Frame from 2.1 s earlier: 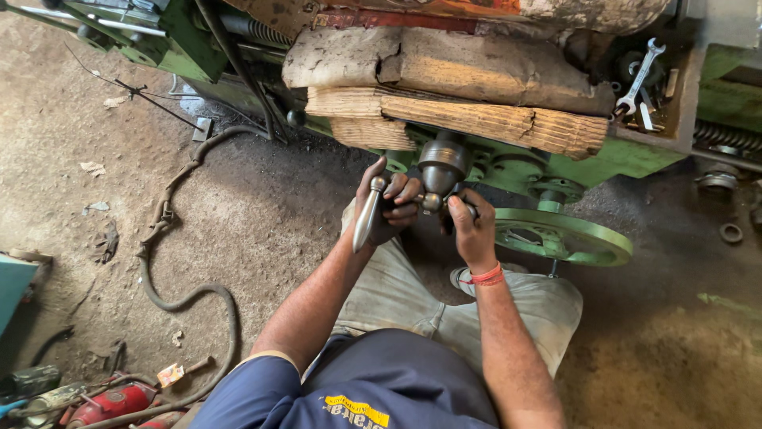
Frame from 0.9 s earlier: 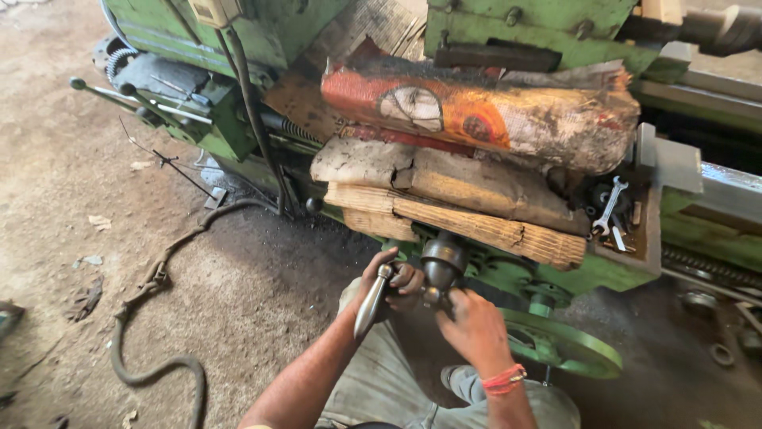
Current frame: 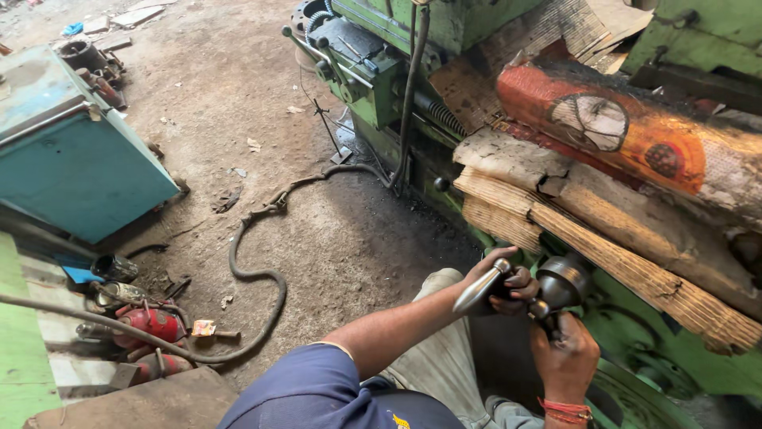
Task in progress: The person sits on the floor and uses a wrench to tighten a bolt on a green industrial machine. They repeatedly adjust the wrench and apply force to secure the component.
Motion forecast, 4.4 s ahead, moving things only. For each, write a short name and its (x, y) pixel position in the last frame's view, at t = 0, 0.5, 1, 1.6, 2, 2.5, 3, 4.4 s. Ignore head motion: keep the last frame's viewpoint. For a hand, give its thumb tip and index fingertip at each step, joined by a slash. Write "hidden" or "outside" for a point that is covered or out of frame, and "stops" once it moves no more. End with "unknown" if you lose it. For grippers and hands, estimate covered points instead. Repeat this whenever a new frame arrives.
left hand: (516, 245)/(503, 285) (497, 251)/(498, 289) (494, 249)/(493, 289) (493, 249)/(495, 291) (494, 249)/(495, 291) (497, 250)/(496, 292) stops
right hand: (541, 321)/(552, 321) (537, 329)/(548, 326) (530, 325)/(542, 323) (530, 325)/(540, 327) (529, 327)/(537, 328) (526, 328)/(536, 325) (526, 328)/(539, 332) (521, 325)/(533, 328)

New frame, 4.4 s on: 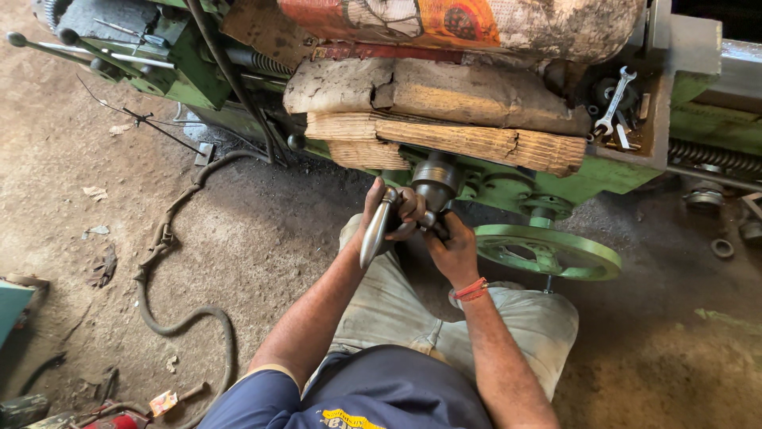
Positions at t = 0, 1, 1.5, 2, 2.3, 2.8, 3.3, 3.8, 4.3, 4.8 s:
steel ball crank handle: (426, 219) (426, 219) (426, 219) (426, 220) (424, 220) (424, 220) (423, 214) (414, 209) stops
left hand: (374, 175)/(399, 216) (380, 176)/(404, 215) (379, 177)/(405, 214) (382, 180)/(409, 217) (383, 179)/(414, 214) (392, 183)/(415, 221) (389, 195)/(418, 205) (432, 219)/(440, 193) (410, 215)/(418, 196) (412, 223)/(429, 206)
right hand: (429, 230)/(438, 227) (427, 232)/(439, 231) (425, 231)/(435, 225) (423, 230)/(431, 223) (418, 239)/(425, 239) (419, 246)/(422, 262) (462, 223)/(459, 231) (409, 203)/(417, 190) (405, 204)/(397, 190) (407, 207)/(399, 186)

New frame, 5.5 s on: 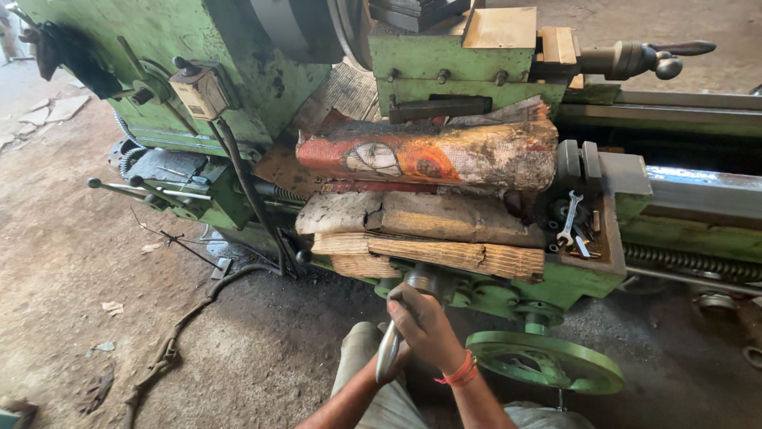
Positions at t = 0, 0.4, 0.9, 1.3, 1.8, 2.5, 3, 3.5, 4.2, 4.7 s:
left hand: (424, 335)/(428, 311) (431, 325)/(423, 296) (435, 329)/(433, 307) (436, 329)/(436, 320) (434, 328)/(432, 326) (428, 326)/(428, 330) (429, 329)/(428, 331) (431, 331)/(425, 332) (432, 328)/(425, 326) (429, 330)/(423, 326)
right hand: (394, 306)/(390, 307) (399, 304)/(393, 304) (407, 301)/(398, 299) (413, 300)/(403, 300) (418, 303)/(407, 302) (422, 302)/(411, 303) (423, 303)/(413, 304) (427, 305)/(417, 304) (430, 307)/(421, 306) (434, 307)/(424, 307)

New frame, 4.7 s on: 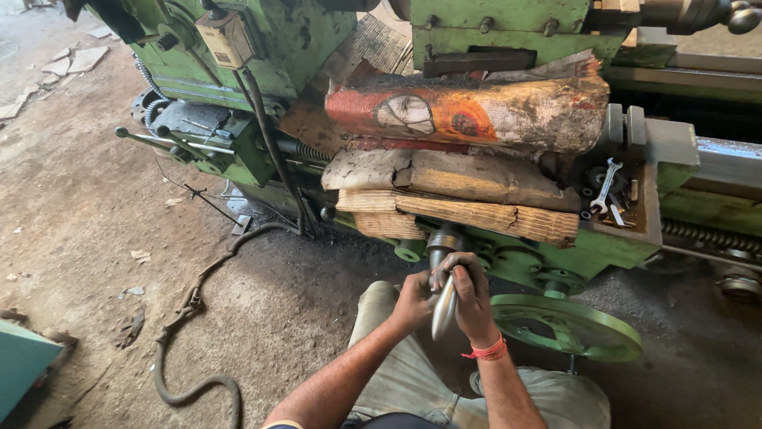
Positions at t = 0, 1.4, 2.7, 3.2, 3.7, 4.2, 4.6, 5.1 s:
left hand: (448, 293)/(442, 289) (444, 293)/(439, 285) (443, 290)/(435, 284) stops
right hand: (458, 269)/(448, 269) (468, 271)/(457, 272) (474, 271)/(462, 274) (476, 271)/(463, 275) (479, 272)/(465, 278) (481, 274)/(468, 281) stops

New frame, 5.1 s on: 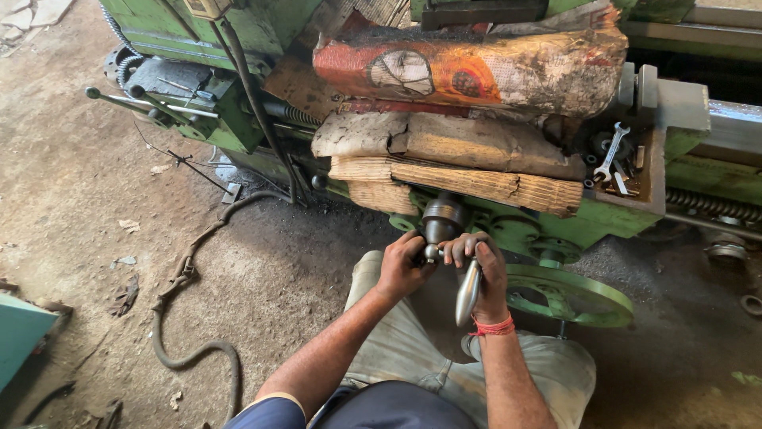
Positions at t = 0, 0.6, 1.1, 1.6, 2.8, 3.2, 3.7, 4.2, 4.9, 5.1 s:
left hand: (434, 261)/(425, 252) (431, 263)/(424, 251) (431, 262)/(426, 249) (430, 260)/(423, 249) (397, 213)/(396, 230) stops
right hand: (482, 245)/(469, 254) (484, 246)/(470, 256) (488, 245)/(474, 259) (488, 245)/(475, 260) (440, 270)/(453, 263) (442, 272)/(454, 266) (446, 268)/(453, 259) (446, 269)/(455, 260) stops

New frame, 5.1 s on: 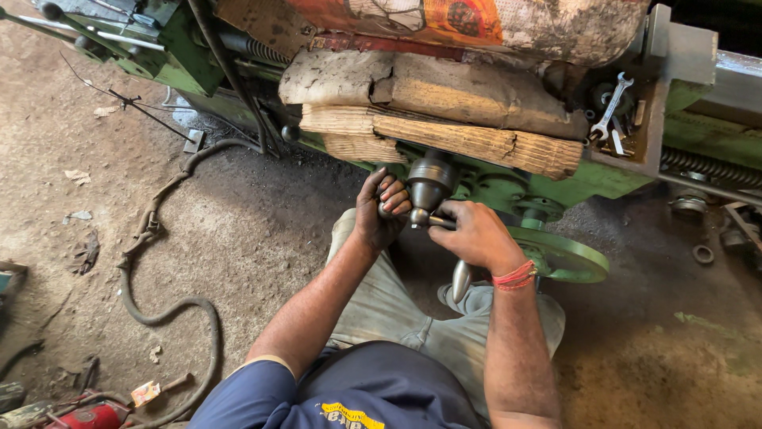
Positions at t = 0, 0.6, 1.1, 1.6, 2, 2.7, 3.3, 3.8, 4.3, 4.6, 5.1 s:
right hand: (434, 232)/(443, 219) (430, 234)/(442, 224) (429, 234)/(443, 227) (430, 234)/(438, 227) (437, 233)/(441, 239) (447, 231)/(431, 229) (456, 235)/(429, 231) (456, 239)/(429, 234) (457, 242)/(432, 238) stops

